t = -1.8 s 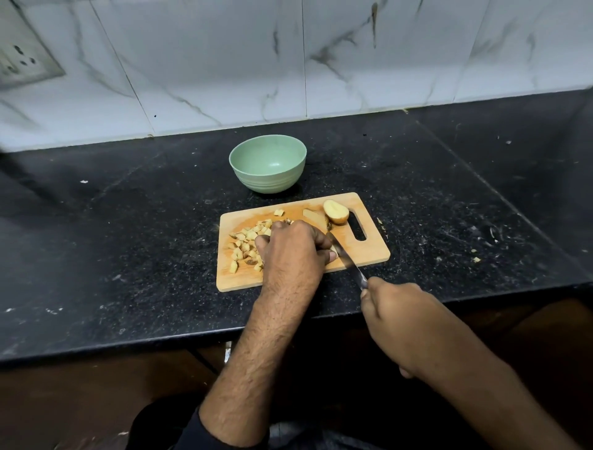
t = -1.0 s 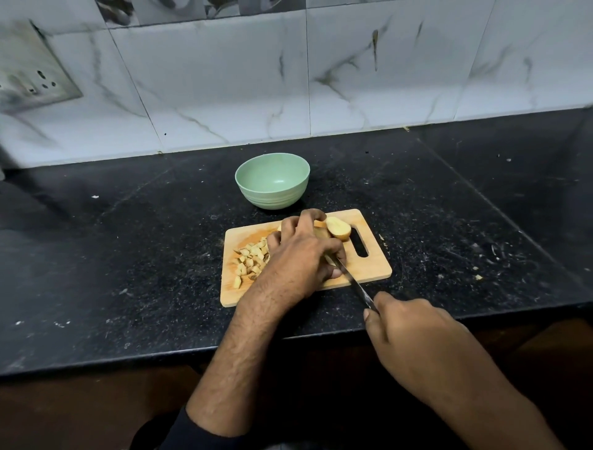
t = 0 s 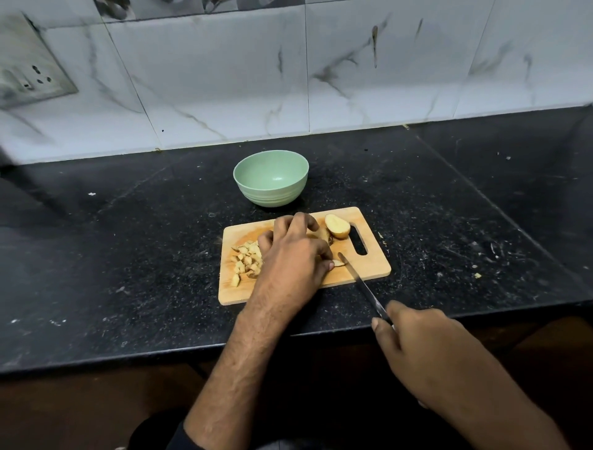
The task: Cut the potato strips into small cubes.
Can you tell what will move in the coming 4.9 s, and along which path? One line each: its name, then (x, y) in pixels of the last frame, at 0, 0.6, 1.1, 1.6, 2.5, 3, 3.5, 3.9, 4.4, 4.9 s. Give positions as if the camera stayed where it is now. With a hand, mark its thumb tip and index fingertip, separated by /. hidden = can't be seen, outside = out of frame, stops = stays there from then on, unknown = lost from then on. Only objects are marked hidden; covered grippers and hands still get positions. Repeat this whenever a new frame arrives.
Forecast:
steel kitchen knife: (372, 298) (363, 291) (361, 289) (361, 289) (358, 292) (350, 293) (361, 303) (351, 289) (376, 289) (368, 286)
left hand: (336, 263)/(331, 255) (336, 258)/(332, 251) (333, 257)/(330, 252) (333, 258)/(328, 253) (328, 257)/(324, 250) (323, 259)/(321, 254) (320, 256)/(316, 254) (328, 279)/(350, 252) (322, 260)/(322, 243) (326, 254)/(322, 251)
right hand: (372, 305)/(386, 323) (361, 299)/(374, 312) (362, 296)/(371, 309) (371, 301)/(374, 314) (364, 299)/(378, 318) (354, 303)/(363, 316) (366, 316)/(380, 335) (351, 293)/(366, 305) (377, 295)/(390, 309) (368, 292)/(385, 310)

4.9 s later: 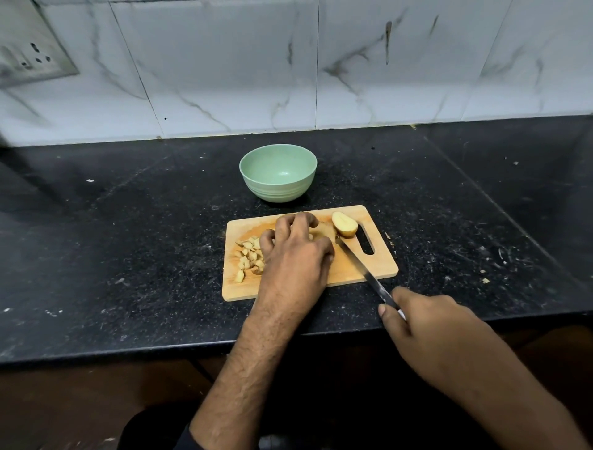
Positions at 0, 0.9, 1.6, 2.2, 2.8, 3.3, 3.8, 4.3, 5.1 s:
steel kitchen knife: (378, 288) (381, 280) (384, 286) (378, 279) (370, 273) (370, 275) (393, 308) (383, 300) (379, 294)
potato wedge with brown skin: (324, 230) (332, 230) (343, 258) (345, 258) (344, 258) (345, 264) stops
left hand: (334, 253)/(330, 249) (339, 229)/(322, 214) (358, 260)/(343, 235) (354, 258)/(343, 235) (356, 259)/(345, 243) (360, 265)/(347, 244) (358, 267)/(349, 239) (349, 274)/(339, 253) (345, 267)/(334, 247)
right hand: (379, 294)/(395, 313) (377, 284)/(389, 299) (380, 293)/(392, 312) (379, 288)/(385, 299) (371, 281)/(376, 291) (372, 286)/(374, 288) (395, 320)/(409, 339) (389, 308)/(393, 322) (380, 300)/(396, 319)

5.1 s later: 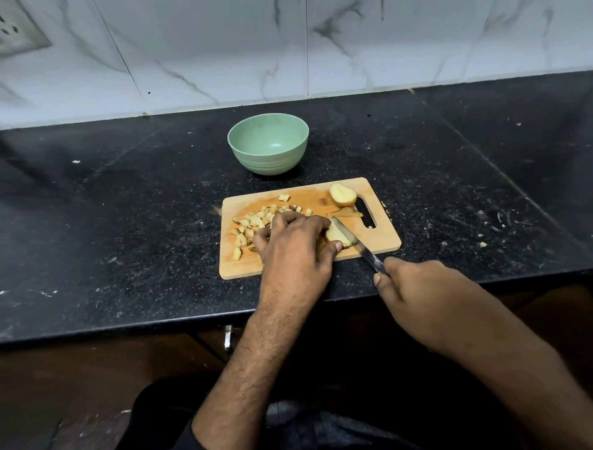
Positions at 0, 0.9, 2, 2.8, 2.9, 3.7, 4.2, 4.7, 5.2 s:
steel kitchen knife: (373, 261) (359, 252) (371, 268) (358, 258) (356, 258) (371, 276) (367, 266) (374, 260) (390, 262)
left hand: (339, 237)/(327, 217) (335, 232)/(330, 216) (333, 233)/(326, 216) (331, 234)/(324, 223) (331, 234)/(324, 223) (332, 234)/(323, 225) (327, 235)/(323, 227) (330, 235)/(325, 231) (341, 237)/(353, 221)
right hand: (374, 267)/(390, 285) (361, 256)/(360, 265) (376, 276)/(386, 292) (361, 263)/(364, 274) (357, 263)/(359, 269) (375, 282)/(391, 306) (371, 272)/(388, 296) (378, 268)/(394, 290) (394, 270)/(411, 294)

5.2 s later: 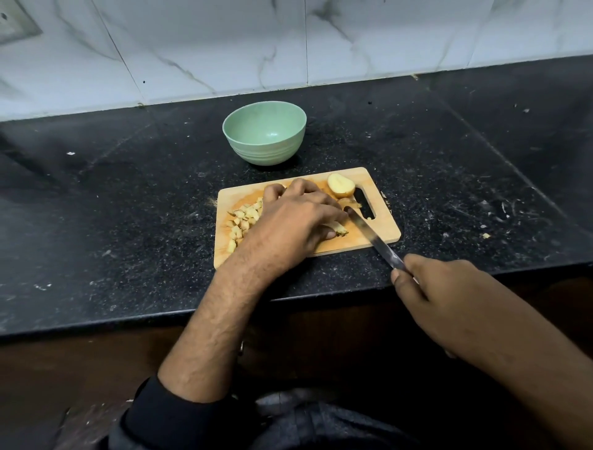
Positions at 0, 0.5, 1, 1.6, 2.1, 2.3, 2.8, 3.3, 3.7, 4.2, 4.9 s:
steel kitchen knife: (388, 254) (388, 257) (369, 252) (371, 253) (368, 248) (371, 249) (362, 249) (358, 249) (359, 250) (375, 251) (356, 249)
potato wedge with brown skin: (336, 226) (333, 221) (326, 219) stops
left hand: (339, 229)/(351, 212) (347, 222)/(335, 209) (334, 222)/(327, 205) (339, 217)/(328, 206) (334, 214)/(325, 207) (335, 213)/(324, 208) (332, 216)/(327, 208) (331, 214)/(326, 205) (331, 217)/(326, 208) (332, 220)/(322, 206) (325, 218)/(323, 208)
right hand: (393, 262)/(410, 287) (391, 264)/(409, 289) (369, 261)/(383, 276) (371, 259)/(388, 280) (369, 250)/(384, 274) (372, 252)/(389, 278) (362, 252)/(377, 276) (363, 257)/(368, 270) (364, 258)/(366, 271) (377, 261)/(397, 289) (358, 253)/(363, 267)

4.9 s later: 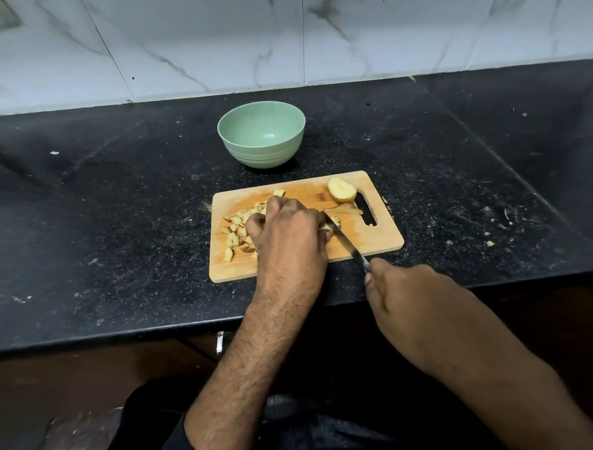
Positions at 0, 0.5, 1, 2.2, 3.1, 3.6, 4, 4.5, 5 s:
steel kitchen knife: (360, 259) (366, 267) (369, 267) (374, 283) (350, 264) (364, 270) (342, 265) (346, 275) (345, 272)
left hand: (326, 224)/(323, 215) (327, 224)/(322, 220) (321, 230)/(316, 224) (321, 228)/(313, 226) (311, 232)/(312, 232) (310, 232)/(304, 219) (304, 231)/(305, 226) (304, 233)/(304, 233) (320, 238)/(307, 221)
right hand: (363, 264)/(367, 277) (373, 275)/(383, 296) (375, 272)/(391, 299) (382, 291)/(402, 319) (355, 271)/(359, 285) (370, 279)/(386, 306) (348, 272)/(356, 288) (355, 284)/(363, 304) (351, 279)/(358, 296)

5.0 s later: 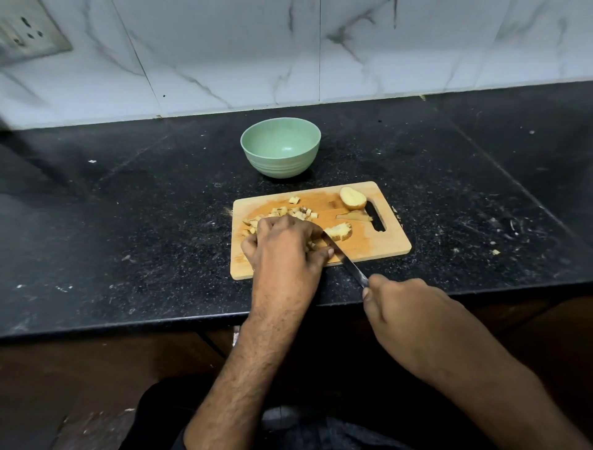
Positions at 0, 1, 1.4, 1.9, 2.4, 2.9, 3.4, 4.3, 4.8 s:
steel kitchen knife: (356, 272) (371, 267) (374, 270) (385, 265) (356, 255) (364, 262) (376, 259) (370, 263) (334, 249)
potato wedge with brown skin: (336, 232) (336, 230) (336, 230) (340, 230) (327, 240) (327, 245) (328, 243) (315, 225) (303, 220)
pile of potato cubes: (258, 224) (258, 224) (258, 224) (258, 224) (258, 224) (258, 224) (258, 224) (301, 223) (288, 219)
left hand: (333, 242)/(321, 226) (316, 224)/(315, 218) (305, 227)/(308, 220) (348, 233)/(337, 214) (308, 217)/(314, 204) (318, 214)/(317, 203) (347, 236)/(334, 219) (330, 228)/(314, 213) (315, 226)/(296, 194)
right hand: (362, 278)/(368, 294) (373, 271)/(388, 298) (375, 274)/(391, 301) (389, 271)/(399, 300) (357, 263)/(362, 290) (365, 267)/(371, 285) (374, 263)/(386, 286) (370, 268)/(377, 294) (330, 252)/(337, 274)

